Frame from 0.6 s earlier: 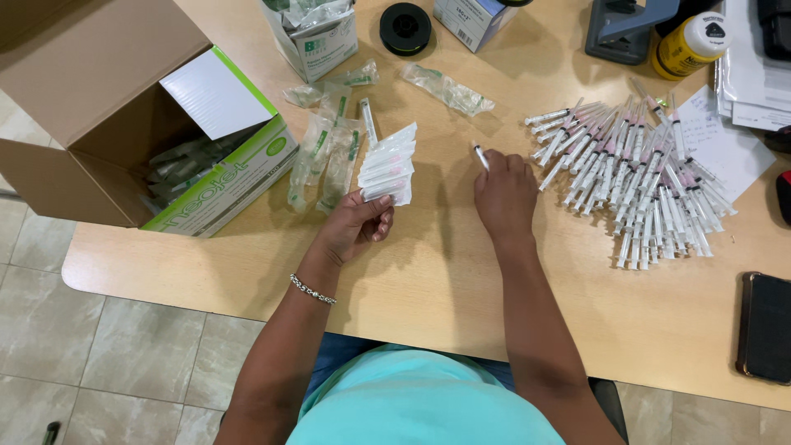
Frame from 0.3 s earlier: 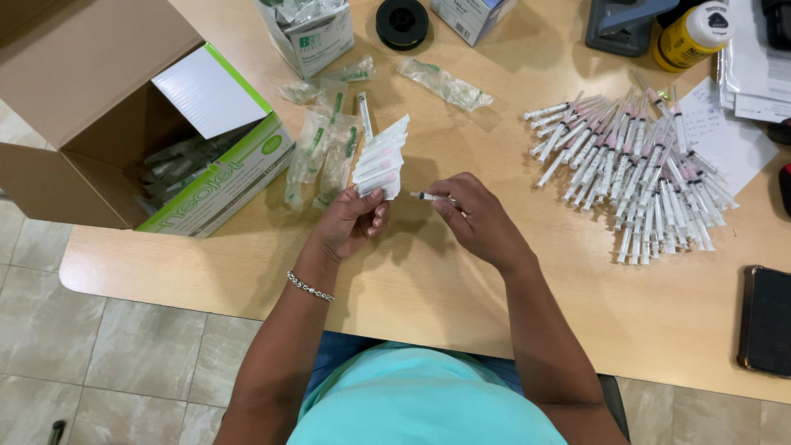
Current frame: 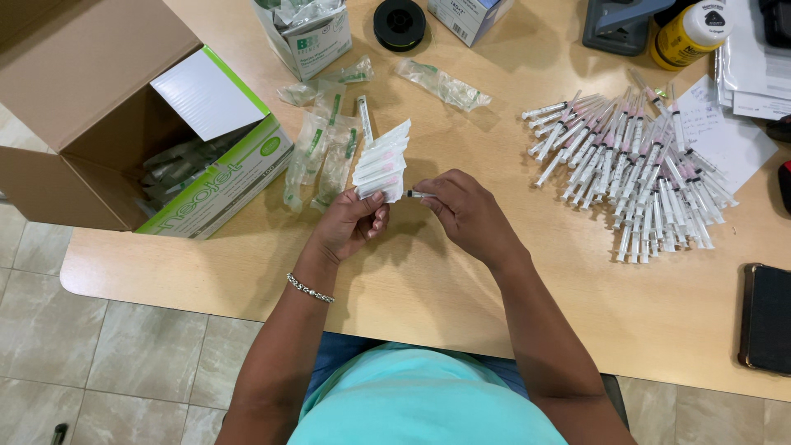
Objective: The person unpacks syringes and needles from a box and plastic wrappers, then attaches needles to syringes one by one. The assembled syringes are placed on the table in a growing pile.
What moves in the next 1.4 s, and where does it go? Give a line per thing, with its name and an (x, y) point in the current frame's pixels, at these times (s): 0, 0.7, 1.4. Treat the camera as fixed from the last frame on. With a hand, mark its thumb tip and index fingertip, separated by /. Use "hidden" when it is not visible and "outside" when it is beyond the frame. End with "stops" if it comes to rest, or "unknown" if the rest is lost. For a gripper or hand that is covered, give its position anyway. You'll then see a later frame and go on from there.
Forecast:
strip of white needle packets: (383, 164) (400, 183) (434, 192)
small syringe with white plunger: (429, 195) (446, 207) (484, 203)
small unwrapped syringe: (365, 120) (365, 142) (409, 153)
left hand: (385, 192)/(382, 200) (404, 211)/(400, 226) (401, 217)/(410, 223)
right hand: (422, 198)/(417, 190) (435, 211)/(442, 211) (464, 208)/(461, 203)

